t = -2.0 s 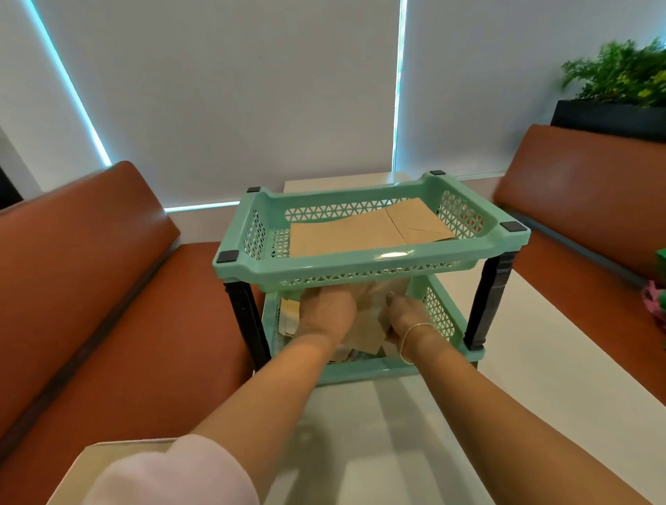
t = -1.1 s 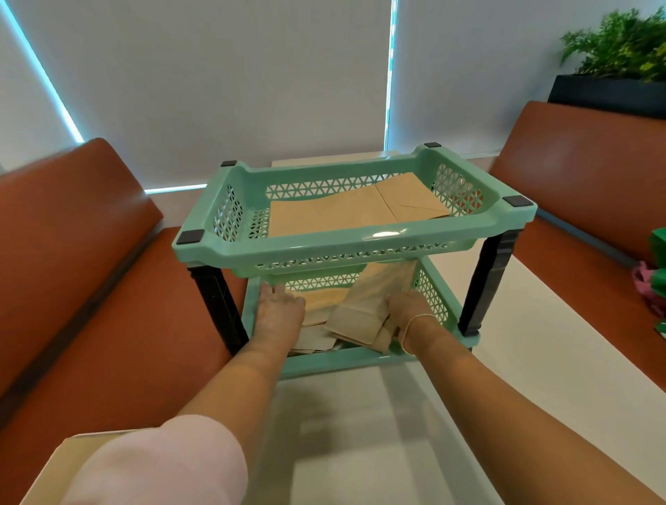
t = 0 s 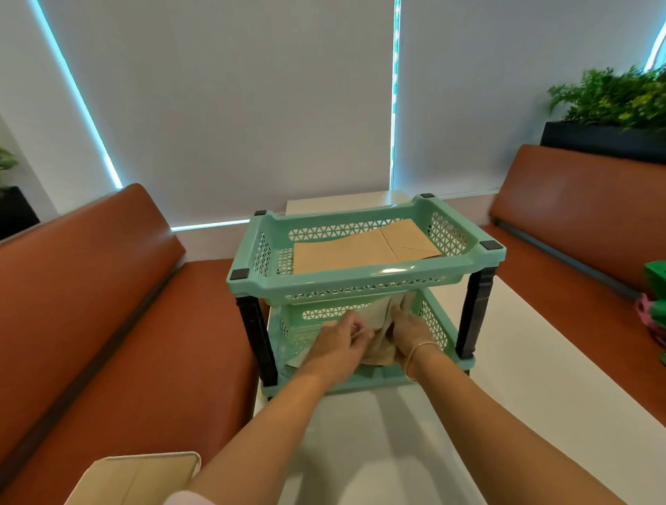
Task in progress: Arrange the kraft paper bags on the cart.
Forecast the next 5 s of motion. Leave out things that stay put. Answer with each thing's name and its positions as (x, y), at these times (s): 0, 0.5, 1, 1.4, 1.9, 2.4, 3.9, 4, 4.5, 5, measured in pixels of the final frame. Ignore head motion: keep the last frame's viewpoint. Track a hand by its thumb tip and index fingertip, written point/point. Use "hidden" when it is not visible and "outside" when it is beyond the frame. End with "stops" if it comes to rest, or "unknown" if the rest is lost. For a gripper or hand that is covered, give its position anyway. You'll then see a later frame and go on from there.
stack of small kraft paper bags: (377, 328) (384, 327) (396, 326) (402, 328) (393, 328) (387, 330) (387, 331) (389, 330) (371, 331) (344, 324)
left hand: (371, 328)/(368, 330) (404, 363)/(363, 321) (370, 355)/(336, 313) (364, 357)/(315, 344) (341, 312)/(338, 310) (347, 330)/(325, 333) (346, 364)/(302, 347) (341, 367)/(298, 348) (361, 324)/(347, 320) (332, 338)/(324, 315)
right hand: (390, 304)/(380, 319) (390, 326)/(392, 318) (397, 318)/(406, 307) (405, 319)/(416, 309) (401, 325)/(410, 317) (391, 324)/(401, 313) (389, 323)/(403, 312) (391, 322)/(405, 312) (392, 313)/(390, 312) (367, 328)/(364, 312)

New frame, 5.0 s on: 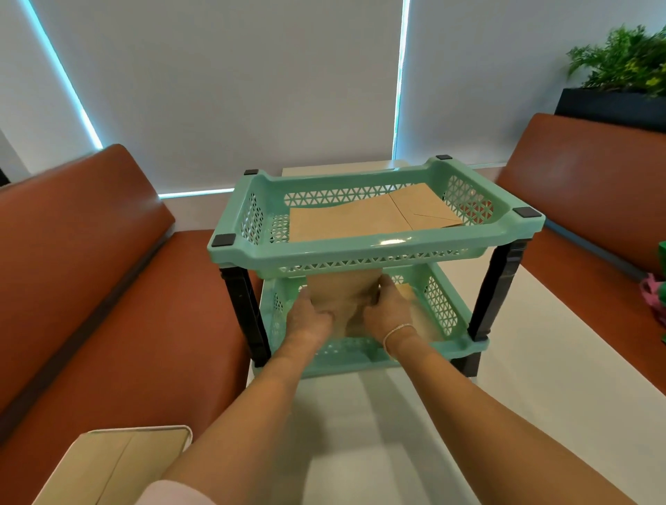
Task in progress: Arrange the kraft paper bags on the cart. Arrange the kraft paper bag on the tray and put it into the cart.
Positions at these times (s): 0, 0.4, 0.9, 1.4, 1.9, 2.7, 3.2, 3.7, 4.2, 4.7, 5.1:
stack of small kraft paper bags: (344, 300) (344, 300) (338, 301) (332, 303) (328, 321) stops
left hand: (331, 315)/(322, 290) (332, 322)/(317, 298) (332, 325)/(316, 308) (312, 325)/(310, 322) (311, 337)/(298, 331) (314, 330)/(309, 311) (248, 427)/(259, 405) outside outside outside outside
right hand: (370, 305)/(367, 288) (367, 318)/(366, 292) (359, 319)/(360, 305) (359, 314)/(356, 310) (356, 317)/(356, 325) (359, 319)/(356, 316) (294, 382)/(286, 370) outside outside outside outside

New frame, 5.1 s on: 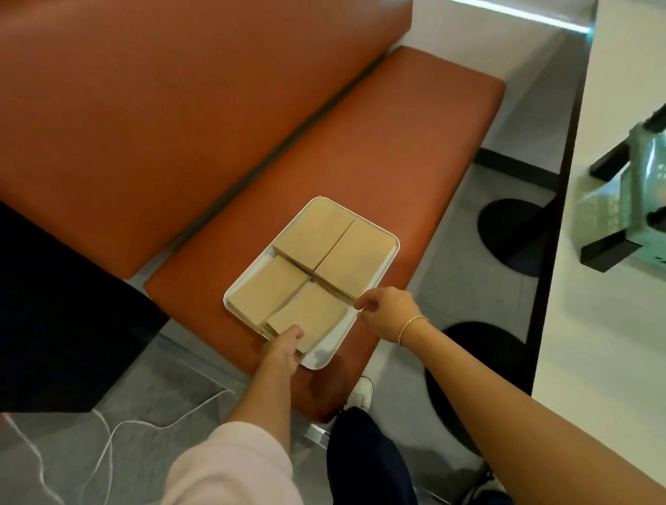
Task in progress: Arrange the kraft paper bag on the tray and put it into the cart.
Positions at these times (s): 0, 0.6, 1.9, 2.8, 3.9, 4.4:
thick stack of kraft paper bags: (308, 315) (384, 304) outside outside stops
left hand: (306, 335)/(302, 338) (357, 326)/(356, 323) outside/(655, 315) outside outside outside
right hand: (360, 307)/(353, 303) (492, 334)/(498, 305) outside outside outside outside

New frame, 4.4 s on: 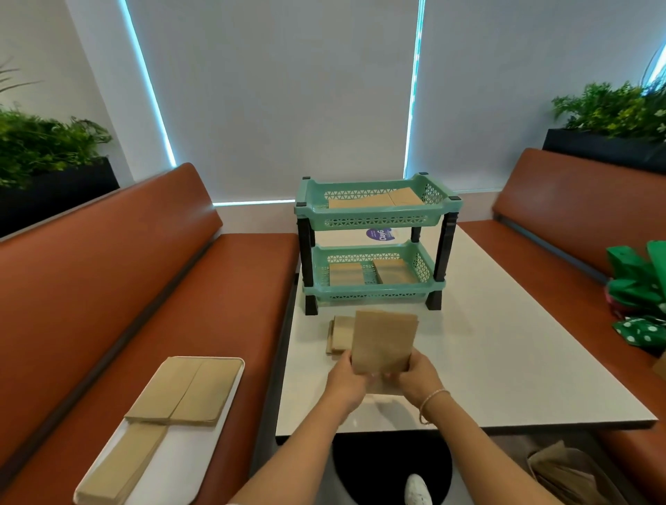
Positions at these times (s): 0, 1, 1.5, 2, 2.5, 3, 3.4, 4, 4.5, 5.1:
thick stack of kraft paper bags: (342, 334) (342, 334) (342, 334) (342, 334) (342, 334) (342, 334) (342, 334) (342, 334) (342, 334) (371, 315)
thin stack of kraft paper bags: (383, 343) (386, 353) (373, 368) (374, 366) (378, 298) (351, 260) (348, 271) stops
left hand: (377, 371)/(368, 350) (366, 344)/(360, 325) (347, 371)/(343, 348) (342, 370)/(347, 356) (376, 309)/(373, 305) (341, 256)/(330, 260) (333, 276)/(327, 276) (332, 277)/(324, 276) (346, 275)/(344, 267) (359, 363)/(331, 350)
right hand: (385, 376)/(383, 357) (420, 374)/(403, 363) (421, 364)/(401, 343) (417, 355)/(392, 334) (398, 315)/(394, 314) (361, 265)/(368, 266) (356, 278)/(364, 279) (360, 280)/(364, 278) (377, 271)/(379, 264) (398, 369)/(419, 354)

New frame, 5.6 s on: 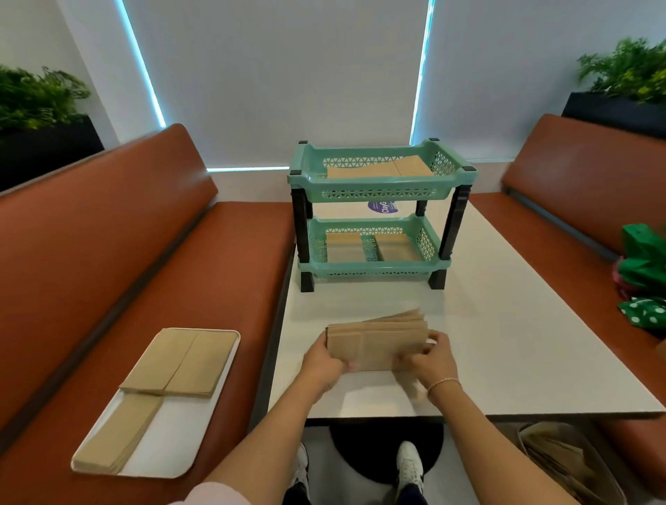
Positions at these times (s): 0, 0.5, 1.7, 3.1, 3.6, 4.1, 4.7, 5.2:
thick stack of kraft paper bags: (377, 343) (375, 350) (385, 347) (377, 345) (379, 325) (367, 351) (370, 335) (381, 266)
left hand: (356, 366)/(344, 333) (347, 348)/(331, 324) (355, 338)/(360, 333) (373, 356)/(363, 334) (339, 330)/(333, 318) (336, 351)/(332, 336) (339, 328)/(320, 323) (382, 284)/(370, 274)
right hand: (402, 359)/(417, 333) (411, 360)/(412, 339) (416, 354)/(413, 342) (384, 383)/(385, 356) (409, 326)/(415, 309) (409, 350)/(394, 331) (403, 347)/(399, 329) (394, 284)/(397, 283)

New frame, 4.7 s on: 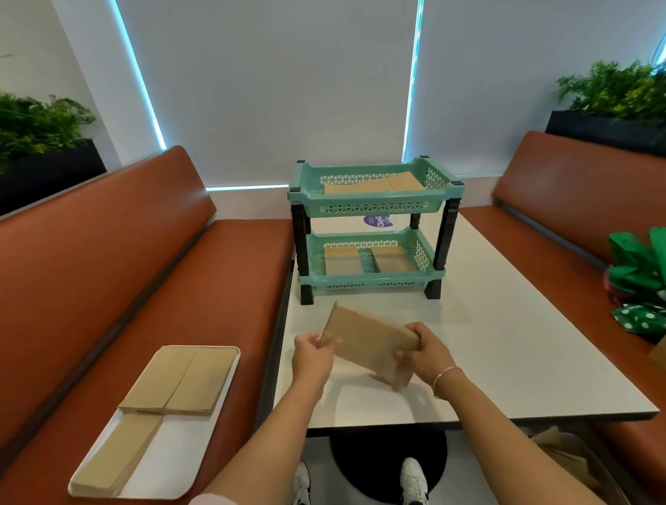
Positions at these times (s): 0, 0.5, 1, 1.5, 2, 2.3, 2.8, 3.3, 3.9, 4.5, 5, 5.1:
thick stack of kraft paper bags: (369, 343) (378, 276) (389, 245) (390, 252) (390, 253) (390, 253) (389, 251) (387, 250) (389, 250) hidden hidden hidden
left hand: (339, 337)/(321, 333) (380, 294)/(367, 285) (390, 250)/(377, 255) (393, 261)/(380, 265) (392, 261)/(379, 264) (394, 260)/(381, 265) (393, 261)/(380, 265) (385, 261)/(371, 253) (324, 286)/(329, 280) (91, 463)/(82, 460) (113, 471)/(79, 468) (114, 474)/(76, 471)
right hand: (402, 354)/(397, 336) (391, 293)/(394, 292) (408, 243)/(409, 247) (412, 256)/(413, 256) (401, 263)/(407, 264) (403, 265)/(408, 264) (401, 263)/(407, 264) (397, 264)/(402, 264) (343, 268)/(347, 264) (182, 386)/(184, 382) (160, 406)/(161, 406) (158, 410)/(159, 410)

